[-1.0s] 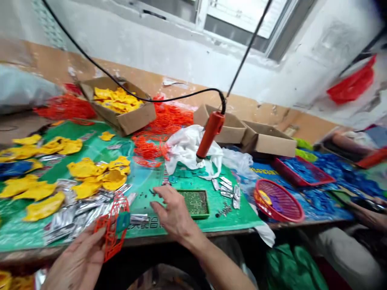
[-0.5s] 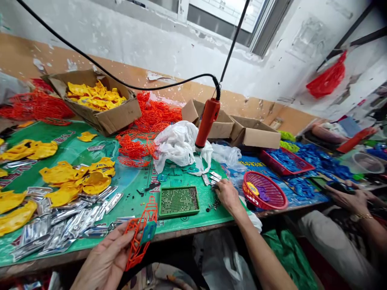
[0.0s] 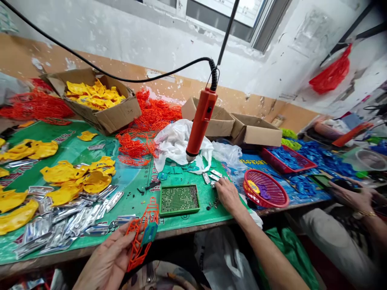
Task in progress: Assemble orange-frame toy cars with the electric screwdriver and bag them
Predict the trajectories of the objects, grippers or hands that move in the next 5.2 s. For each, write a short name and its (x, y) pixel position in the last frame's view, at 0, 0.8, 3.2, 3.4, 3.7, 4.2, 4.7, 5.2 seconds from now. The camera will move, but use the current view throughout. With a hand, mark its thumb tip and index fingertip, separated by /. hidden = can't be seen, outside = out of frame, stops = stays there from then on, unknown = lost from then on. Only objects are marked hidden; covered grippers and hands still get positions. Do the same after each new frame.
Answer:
orange plastic toy car frame: (142, 234) (133, 240) (106, 253) (85, 262) outside outside (62, 254) (117, 241)
silver toy side panel: (215, 181) (124, 234) hidden hidden hidden hidden hidden hidden
silver toy side panel: hidden hidden hidden hidden hidden hidden (101, 217) (131, 228)
left hand: (138, 235)/(136, 222) (134, 230)/(139, 221) (108, 247)/(109, 233) (81, 256)/(84, 243) (24, 286)/(35, 267) outside (60, 246)/(63, 237) (124, 228)/(127, 220)
right hand: (219, 186)/(216, 189) (156, 228)/(143, 222) unknown

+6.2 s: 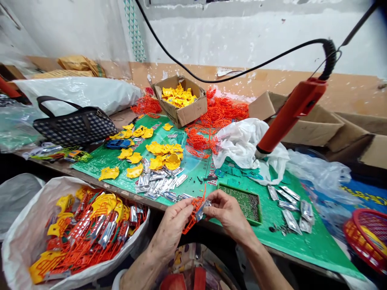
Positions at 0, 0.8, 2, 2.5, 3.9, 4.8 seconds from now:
orange plastic toy car frame: (194, 214) (206, 201) (205, 205) (204, 206) (209, 203) (212, 204)
silver toy side panel: (203, 210) (213, 218) hidden hidden hidden hidden
left hand: (198, 204)/(205, 200) (205, 226)/(219, 214) (204, 226)/(218, 221) (204, 228)/(218, 225) (201, 222)/(215, 213) (200, 219)/(209, 221)
right hand: (202, 210)/(208, 205) (214, 223)/(213, 218) (214, 225)/(215, 222) (213, 226)/(213, 224) (220, 219)/(211, 215) (225, 224)/(220, 218)

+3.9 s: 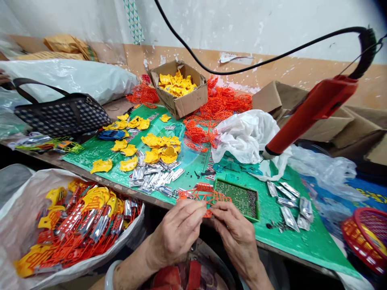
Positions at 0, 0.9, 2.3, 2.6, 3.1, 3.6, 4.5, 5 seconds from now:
orange plastic toy car frame: (204, 201) (207, 202) (207, 206) (206, 210) (210, 217) (216, 220) (214, 220) (218, 225)
left hand: (195, 220)/(210, 213) (194, 217)/(204, 220) (200, 225)/(206, 229) (202, 230)/(207, 234) (203, 240)/(211, 244) (203, 241)/(215, 228) (203, 237)/(217, 242) (206, 245)/(225, 245)
right hand: (215, 217)/(206, 213) (220, 222)/(216, 217) (215, 224)/(213, 220) (214, 226)/(215, 224) (219, 236)/(219, 233) (225, 239)/(225, 234) (226, 244)/(225, 241) (230, 253)/(227, 255)

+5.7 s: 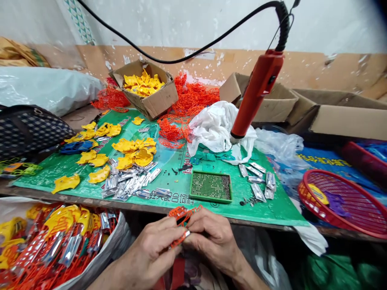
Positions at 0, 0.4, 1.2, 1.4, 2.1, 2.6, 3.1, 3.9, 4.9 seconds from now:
orange plastic toy car frame: (181, 222) (172, 243) (176, 232) (178, 231) (184, 231) (182, 232) (182, 231) (182, 218) (179, 217)
silver toy side panel: (186, 234) (181, 225) (179, 217) (181, 217) (187, 223) (185, 219) (185, 219) (184, 210) (182, 208)
red electric screwdriver: (256, 96) (256, 96) (232, 98) (228, 94) (234, 143) (235, 151) (234, 152) (249, 144) (221, 157)
left hand: (181, 242)/(192, 250) (185, 236)/(192, 234) (184, 220)/(188, 221) (185, 220)/(189, 224) (190, 225)/(198, 225) (191, 219)/(197, 224) (191, 220)/(197, 220) (189, 213)/(194, 210) (190, 210)/(194, 209)
right hand: (185, 240)/(186, 239) (187, 227)/(187, 227) (230, 113)/(237, 97) (212, 118)/(221, 105) (206, 162)/(210, 153) (207, 169)/(213, 152) (206, 170)/(213, 158) (213, 164)/(219, 151) (191, 181)/(204, 143)

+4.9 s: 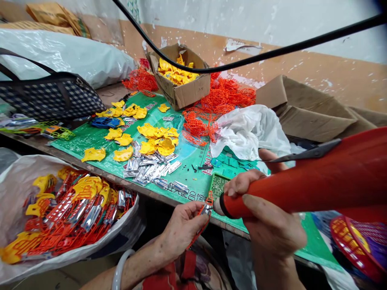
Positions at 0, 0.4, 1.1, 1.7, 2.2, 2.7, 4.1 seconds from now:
orange plastic toy car frame: (201, 219) (202, 220) (196, 214) (198, 210) (200, 209) (200, 210) (196, 216)
silver toy side panel: (206, 210) (206, 211) (198, 201) stops
red electric screwdriver: (314, 182) (318, 187) (343, 181) (290, 176) (282, 177) (331, 175) (302, 166)
left hand: (217, 217)/(218, 215) (219, 217)/(219, 216) (207, 202)/(208, 199) (206, 197)/(205, 196) (205, 197)/(204, 201) (204, 198)/(201, 203) (204, 198)/(201, 203)
right hand: (244, 193)/(264, 152) (238, 195)/(258, 163) (257, 181)/(276, 167) (243, 181)/(248, 181) (239, 181)/(245, 183) (265, 181)/(286, 154) (225, 186)/(240, 152)

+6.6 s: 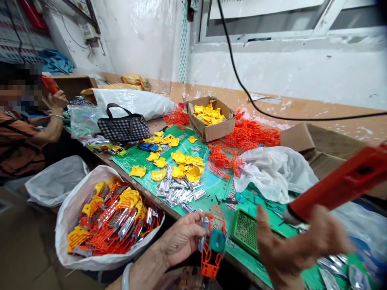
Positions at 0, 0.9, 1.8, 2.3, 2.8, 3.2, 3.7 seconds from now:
orange plastic toy car frame: (212, 242) (200, 241) (211, 236) (218, 245) (218, 235) stops
silver toy side panel: (203, 231) (190, 226) hidden hidden hidden hidden hidden
yellow plastic toy car hood: hidden (210, 214) (222, 236) (230, 241) (248, 256) (245, 259) (244, 257)
left hand: (209, 235)/(213, 217) (201, 208)/(207, 209) (216, 250)/(229, 235) (222, 258)/(231, 230) (222, 260)/(251, 245) (224, 266)/(250, 251) (225, 265)/(248, 252)

